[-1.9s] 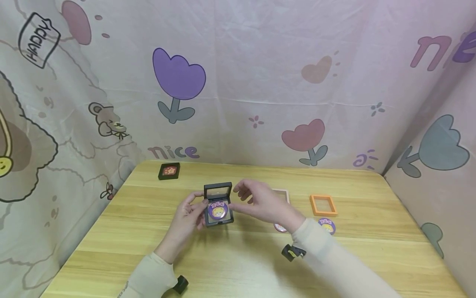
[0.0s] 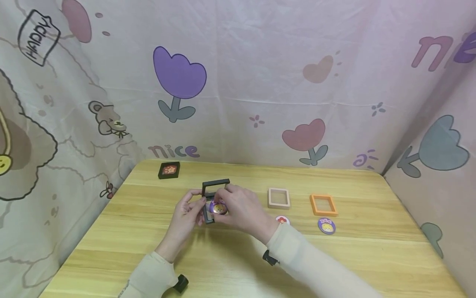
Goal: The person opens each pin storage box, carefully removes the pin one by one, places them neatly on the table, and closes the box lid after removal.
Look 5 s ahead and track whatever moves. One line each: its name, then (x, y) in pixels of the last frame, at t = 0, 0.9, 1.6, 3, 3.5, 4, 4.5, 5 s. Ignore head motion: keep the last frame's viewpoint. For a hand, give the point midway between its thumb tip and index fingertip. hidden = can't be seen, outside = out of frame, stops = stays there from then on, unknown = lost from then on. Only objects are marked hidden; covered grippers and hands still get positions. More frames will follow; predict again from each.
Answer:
black pin storage box: (214, 199) (208, 196) (208, 195) (211, 196) (213, 197) (219, 201) (224, 203) (225, 203)
purple round pin: (219, 208) (241, 200) (243, 212) (243, 218) (246, 220) stops
left hand: (200, 198) (192, 193) (191, 191) (194, 194) (195, 194) (202, 196) (208, 197) (213, 202)
right hand: (209, 211) (233, 202) (238, 215) (237, 223) (233, 207) (228, 190) (231, 186) (230, 186)

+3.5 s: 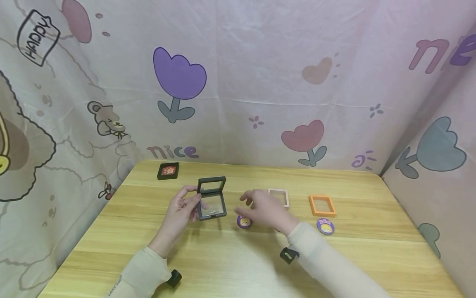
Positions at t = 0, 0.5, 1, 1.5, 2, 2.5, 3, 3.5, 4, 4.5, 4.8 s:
black pin storage box: (212, 198) (219, 202) (224, 204) stops
left hand: (195, 195) (202, 197) (208, 198) (212, 203) (216, 210) (213, 207) (212, 205) stops
right hand: (233, 207) (227, 190) (230, 187) (230, 187) (233, 187) (228, 194) (228, 202) (227, 206) (228, 197) stops

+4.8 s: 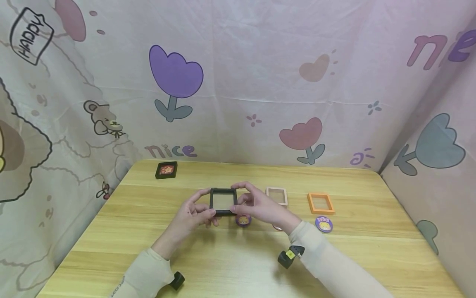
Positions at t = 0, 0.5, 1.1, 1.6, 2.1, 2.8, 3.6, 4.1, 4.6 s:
black pin storage box: (223, 202) (224, 203) (225, 204) (225, 205) (233, 193) (240, 192) stops
left hand: (208, 201) (211, 205) (212, 206) (212, 206) (203, 204) (205, 205) (206, 205) (200, 202) (191, 196)
right hand: (226, 199) (220, 204) (221, 206) (223, 208) (229, 195) (237, 193) (236, 195) (236, 195) (234, 191)

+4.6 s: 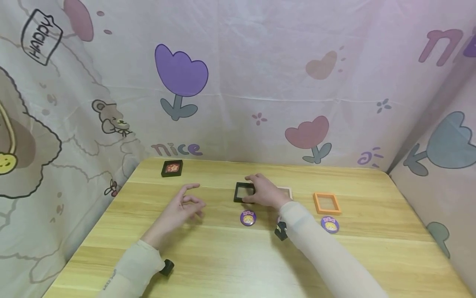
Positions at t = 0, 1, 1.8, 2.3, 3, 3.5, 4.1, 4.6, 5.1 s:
black pin storage box: (172, 168) (172, 168) (175, 167) (175, 166) (175, 166) (175, 165) (173, 168) (180, 168) (189, 171)
red round pin with star: (173, 168) (173, 168) (174, 166) (175, 166) (175, 166) (175, 166) (172, 168) (180, 168) (189, 171)
left hand: (196, 195) (164, 171) (163, 166) (164, 168) (165, 170) (164, 172) (165, 176) (171, 176) (178, 177)
right hand: (239, 190) (212, 192) (197, 199) (194, 202) (195, 203) (197, 203) (202, 203) (207, 200) (212, 196)

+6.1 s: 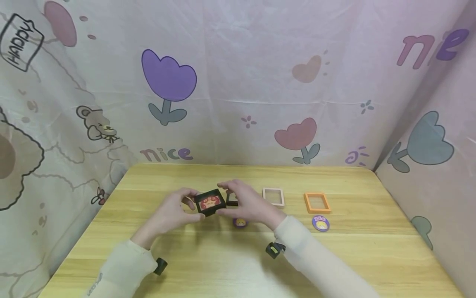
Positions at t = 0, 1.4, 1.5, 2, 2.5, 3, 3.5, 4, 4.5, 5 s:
black pin storage box: (210, 202) (231, 225) (231, 227) (233, 226) (237, 232) (237, 238) (239, 241) (239, 240) (239, 230) (244, 229)
red round pin with star: (210, 202) (231, 226) (231, 228) (233, 227) (238, 233) (239, 238) (240, 243) (239, 239) (239, 230) (243, 232)
left hand: (197, 209) (220, 230) (220, 231) (224, 231) (229, 236) (231, 241) (233, 246) (229, 243) (227, 234) (232, 231)
right hand: (212, 200) (225, 230) (225, 231) (226, 230) (235, 240) (238, 247) (245, 257) (237, 246) (238, 231) (243, 218)

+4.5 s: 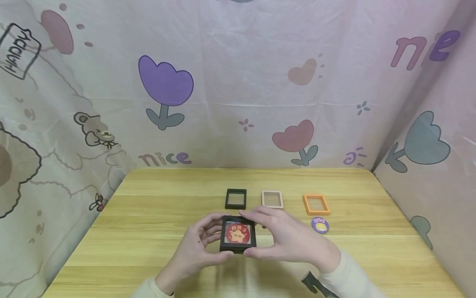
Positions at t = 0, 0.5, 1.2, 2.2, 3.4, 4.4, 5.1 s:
black pin storage box: (238, 233) (242, 232) (241, 226) (237, 217) (235, 215) (203, 208) (180, 204)
red round pin with star: (238, 233) (241, 235) (241, 229) (237, 223) (236, 224) (236, 217) (205, 221)
left hand: (226, 237) (230, 235) (228, 232) (222, 226) (223, 227) (188, 217) (166, 215)
right hand: (237, 234) (242, 221) (243, 209) (243, 223) (225, 228) (224, 221) (198, 225)

